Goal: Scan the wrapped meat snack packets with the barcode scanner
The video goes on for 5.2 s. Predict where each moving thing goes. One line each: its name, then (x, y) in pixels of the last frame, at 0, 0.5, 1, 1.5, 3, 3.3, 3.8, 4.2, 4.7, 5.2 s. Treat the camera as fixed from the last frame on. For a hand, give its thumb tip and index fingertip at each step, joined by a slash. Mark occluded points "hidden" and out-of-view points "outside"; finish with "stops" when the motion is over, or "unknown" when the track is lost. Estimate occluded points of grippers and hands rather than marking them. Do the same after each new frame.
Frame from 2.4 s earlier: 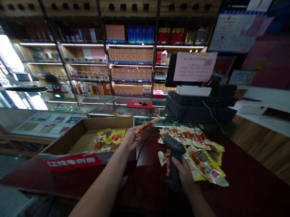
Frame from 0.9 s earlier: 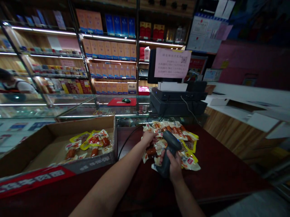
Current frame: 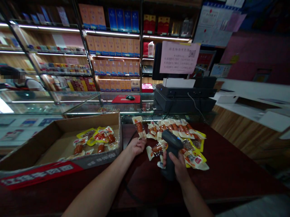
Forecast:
black barcode scanner: (171, 153) (164, 160) (162, 162) (163, 160) (164, 159) (164, 159) (163, 157) (148, 156) (128, 158) (169, 153)
white meat snack packet: (140, 128) (137, 126) (139, 129) (137, 129) (135, 128) (134, 129) (136, 128) (110, 122) (83, 143) (83, 143)
left hand: (145, 140)/(142, 138) (144, 139)/(139, 140) (147, 136)/(142, 138) (142, 135)/(140, 133) (142, 130)/(141, 130) (142, 131)/(140, 131) (144, 130)/(142, 130) (116, 120)/(114, 119) (83, 127)/(95, 126) (158, 141)/(156, 140)
right hand: (168, 151)/(166, 151) (161, 157)/(160, 157) (159, 161)/(157, 158) (161, 160)/(159, 158) (161, 156)/(160, 156) (160, 154)/(160, 155) (159, 154)/(159, 154) (143, 154)/(142, 152) (123, 156)/(125, 156) (165, 150)/(165, 151)

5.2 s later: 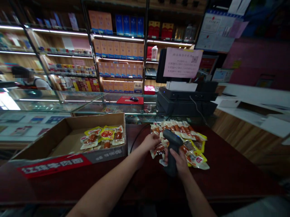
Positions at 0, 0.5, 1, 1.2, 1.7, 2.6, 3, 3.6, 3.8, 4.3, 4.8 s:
black barcode scanner: (172, 151) (176, 152) (175, 152) (175, 152) (174, 153) (148, 152) (163, 147) (172, 146) (172, 146) (171, 146) (167, 151)
white meat snack packet: (158, 149) (153, 137) (155, 136) (155, 136) (154, 136) (91, 141) stops
white meat snack packet: hidden hidden hidden hidden hidden hidden (154, 133) (157, 130) (155, 134) (149, 134) (148, 131)
left hand: (161, 140)/(159, 139) (158, 140)/(154, 136) (159, 140)/(154, 136) (159, 141)/(154, 136) (159, 140)/(154, 136) (106, 123)/(109, 121) (143, 123)/(141, 123) (160, 133)/(157, 130) (157, 133)/(153, 132) (147, 133)/(148, 134) (147, 134)/(145, 135)
right hand: (169, 148)/(168, 149) (173, 149)/(172, 153) (172, 150)/(170, 153) (172, 149)/(170, 154) (171, 150)/(170, 154) (143, 150)/(142, 146) (159, 144)/(159, 144) (169, 141)/(169, 144) (169, 141)/(169, 144) (168, 142)/(167, 146) (165, 149)/(161, 144)

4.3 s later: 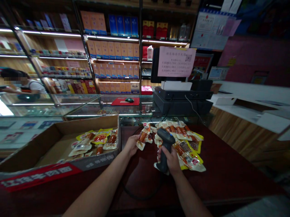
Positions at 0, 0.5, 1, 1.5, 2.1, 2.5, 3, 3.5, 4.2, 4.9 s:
black barcode scanner: (165, 149) (160, 155) (162, 154) (162, 153) (161, 154) (161, 155) (157, 155) (124, 161) (163, 150) (164, 149)
white meat snack packet: (143, 137) (141, 134) (139, 137) (138, 134) (145, 136) (144, 136) (137, 128) (86, 138) (99, 145) (99, 145)
left hand: (141, 136)/(142, 136) (141, 137)/(139, 138) (137, 133)/(138, 133) (136, 132)/(134, 132) (146, 138)/(142, 136) (145, 138)/(142, 137) (136, 129)/(133, 128) (88, 127)/(72, 127) (149, 134)/(146, 128) (143, 138)/(139, 136)
right hand: (161, 145)/(161, 149) (158, 153)/(155, 148) (160, 152)/(157, 147) (159, 151)/(156, 147) (159, 152)/(155, 148) (158, 152)/(156, 149) (154, 153)/(151, 148) (120, 160)/(119, 160) (160, 145)/(159, 144) (160, 145)/(160, 146)

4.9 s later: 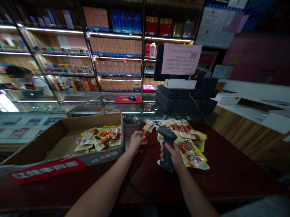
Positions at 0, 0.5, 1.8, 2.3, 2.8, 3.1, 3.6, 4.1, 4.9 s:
black barcode scanner: (168, 147) (167, 147) (144, 148) (153, 147) (181, 146) (182, 146) (169, 144) (168, 144) (142, 143)
white meat snack packet: (146, 131) (148, 132) (107, 131) (111, 139) (111, 139) (111, 139) (111, 139) (111, 139) hidden
white meat snack packet: hidden hidden hidden (161, 129) (164, 128) (161, 129) (147, 130) (130, 130) (98, 130)
left hand: (146, 136)/(142, 134) (148, 138)/(144, 136) (110, 125)/(105, 126) (133, 127)/(127, 124) (168, 129)/(164, 133) (160, 128)/(158, 130) (142, 134)/(139, 133) unknown
right hand: (164, 143)/(164, 144) (164, 143)/(164, 144) (140, 145)/(140, 142) (149, 144)/(149, 142) (178, 142)/(178, 145) (178, 143)/(178, 146) (165, 140)/(165, 143) (164, 140)/(164, 144) (138, 140)/(137, 140)

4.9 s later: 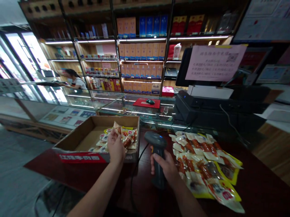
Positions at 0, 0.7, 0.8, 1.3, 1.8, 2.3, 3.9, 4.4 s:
black barcode scanner: (158, 156) (167, 160) (174, 165) (208, 193) (190, 191) (189, 191) (173, 181) (181, 185)
white meat snack packet: (117, 132) (114, 138) (114, 138) (114, 138) (114, 138) (114, 138) hidden hidden
white meat snack packet: (181, 166) (181, 166) (181, 166) (182, 166) (168, 161) (158, 143) hidden (113, 139)
left hand: (120, 134)/(116, 128) (150, 146)/(151, 140) (157, 153)/(159, 146) (181, 191)/(186, 173) (167, 164)/(163, 156) (163, 146)/(163, 142) unknown
right hand: (153, 153)/(152, 151) (163, 155)/(163, 153) (170, 159)/(170, 157) (201, 185)/(199, 187) (186, 186)/(185, 182) (185, 185)/(184, 178) (169, 175)/(168, 169) (177, 180)/(176, 174)

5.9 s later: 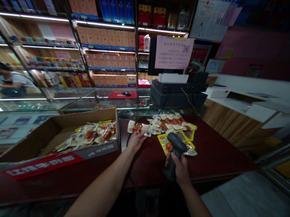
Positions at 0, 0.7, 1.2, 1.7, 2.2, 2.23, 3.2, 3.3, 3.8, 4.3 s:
black barcode scanner: (175, 154) (169, 156) (168, 154) (138, 148) (140, 149) (142, 149) (195, 152) (196, 153) (191, 153) (181, 158)
white meat snack packet: (139, 128) (141, 128) (141, 128) (77, 128) (76, 137) (76, 137) hidden hidden hidden hidden
white meat snack packet: hidden hidden hidden hidden hidden hidden (174, 125) (174, 125) (161, 126) (153, 130)
left hand: (145, 132)/(142, 130) (147, 133)/(144, 130) (146, 132)/(143, 133) (90, 122)/(90, 120) (122, 130)/(119, 129) (122, 131)/(120, 129) (178, 127)/(173, 129) (179, 127)/(175, 128) (157, 126)/(154, 127) (147, 127)/(144, 129)
right hand: (171, 152)/(170, 156) (165, 151)/(163, 151) (165, 151)/(163, 149) (133, 147)/(134, 146) (136, 149)/(136, 147) (138, 148)/(138, 146) (192, 150)/(189, 152) (192, 150)/(189, 152) (188, 149)/(185, 152) (177, 152)/(177, 157)

